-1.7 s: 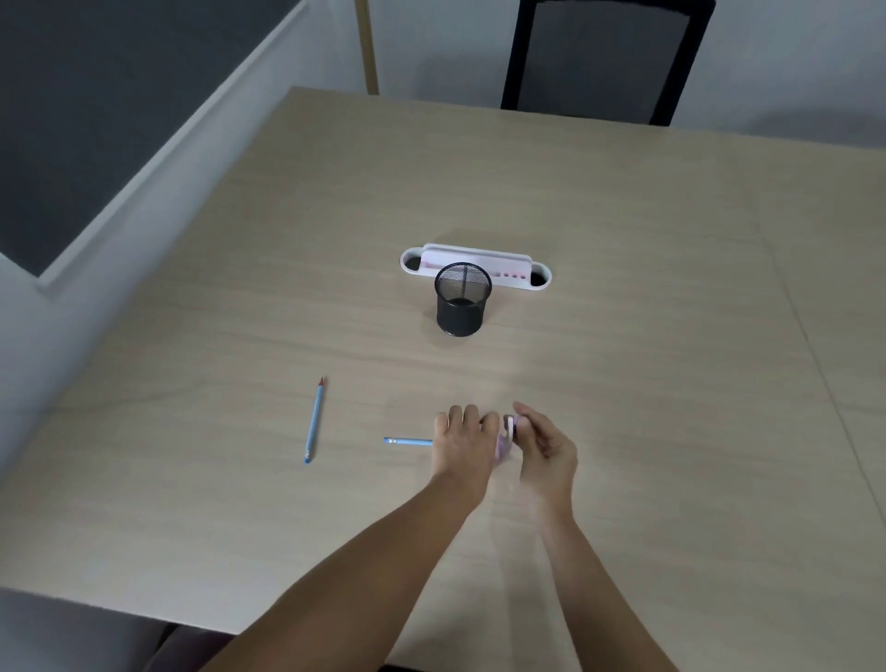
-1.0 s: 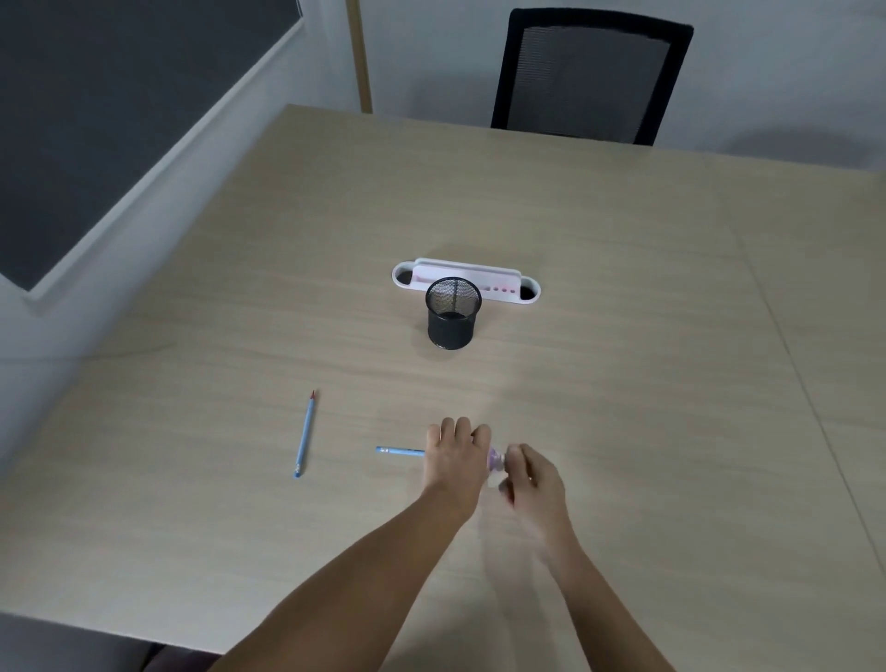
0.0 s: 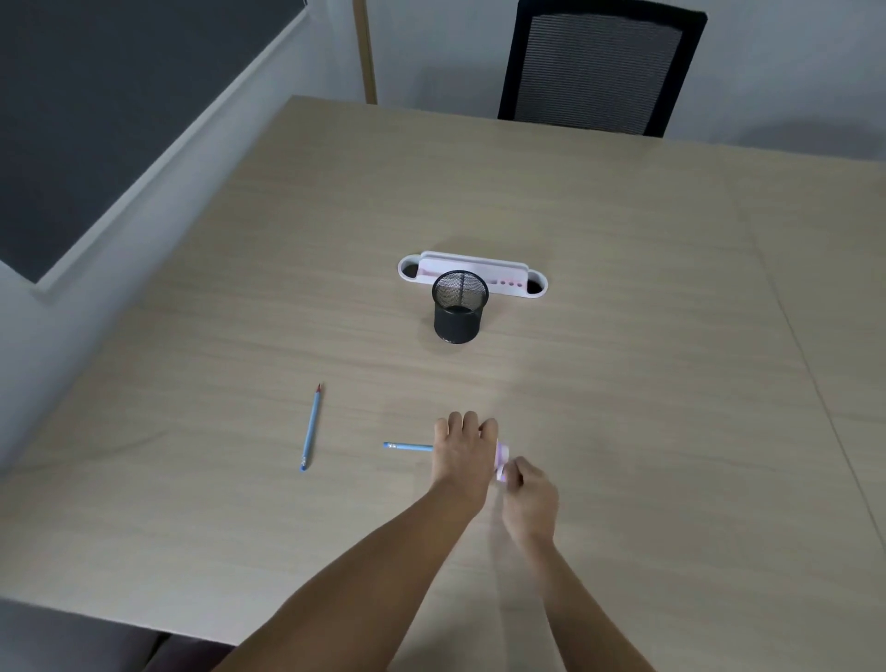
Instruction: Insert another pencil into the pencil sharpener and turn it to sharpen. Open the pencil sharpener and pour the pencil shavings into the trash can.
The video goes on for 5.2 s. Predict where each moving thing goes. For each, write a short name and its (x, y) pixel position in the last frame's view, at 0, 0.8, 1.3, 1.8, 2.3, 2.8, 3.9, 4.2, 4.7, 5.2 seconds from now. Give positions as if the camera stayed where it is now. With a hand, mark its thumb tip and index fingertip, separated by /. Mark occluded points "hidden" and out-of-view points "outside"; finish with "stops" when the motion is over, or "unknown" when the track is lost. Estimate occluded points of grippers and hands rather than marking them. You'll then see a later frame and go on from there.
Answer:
light blue pencil: (424, 448) (424, 448) (388, 443) (385, 440) (341, 420) (338, 435) stops
purple crank pencil sharpener: (494, 456) (496, 459) (464, 462) (463, 466) (459, 464) (459, 463) (461, 467) hidden hidden hidden
pink shavings drawer: hidden hidden hidden hidden hidden hidden (404, 458) (288, 476) outside outside
left hand: (461, 472)/(476, 436) (460, 466)/(475, 430) (426, 459)/(440, 440) (434, 453)/(391, 460) (324, 436)/(333, 426) (433, 475)/(432, 425) (388, 480)/(390, 443) (291, 505)/(272, 472) outside outside
right hand: (514, 471)/(509, 490) (512, 474)/(505, 485) (471, 474)/(468, 437) (473, 472)/(471, 440) (473, 470)/(469, 433) (473, 470)/(471, 431) (474, 471)/(468, 438) (431, 454)/(425, 396) (140, 590)/(133, 528) (141, 616)/(141, 542)

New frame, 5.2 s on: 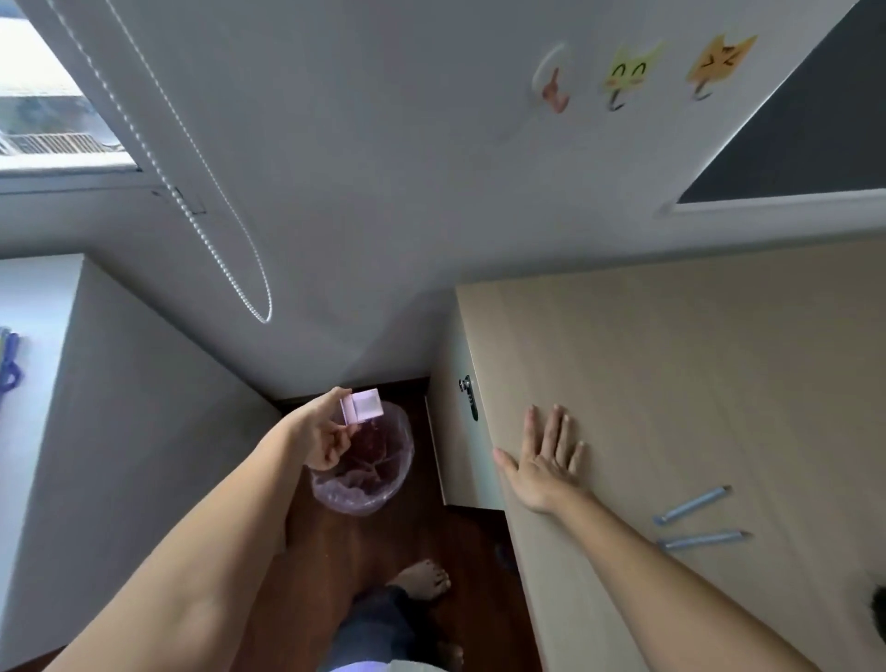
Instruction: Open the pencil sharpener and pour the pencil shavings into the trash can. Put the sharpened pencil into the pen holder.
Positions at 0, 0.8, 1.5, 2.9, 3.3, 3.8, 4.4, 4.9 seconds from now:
light blue pencil: (694, 504) (694, 504) (694, 504) (694, 504) (694, 504) (694, 504) (679, 496) outside
light blue pencil: (705, 539) (705, 539) (705, 539) (705, 539) (705, 539) (705, 539) (699, 541) outside
pink shavings drawer: (361, 406) (357, 414) (506, 426) outside outside hidden hidden hidden
left hand: (355, 397)/(350, 428) (351, 407)/(350, 428) (498, 455)/(488, 430) outside/(774, 671) outside (742, 626)/(766, 635) (698, 484)/(678, 473) outside
right hand: (496, 448)/(533, 409) (496, 447)/(535, 407) (659, 534)/(670, 493) outside outside outside (726, 533)/(725, 550) outside

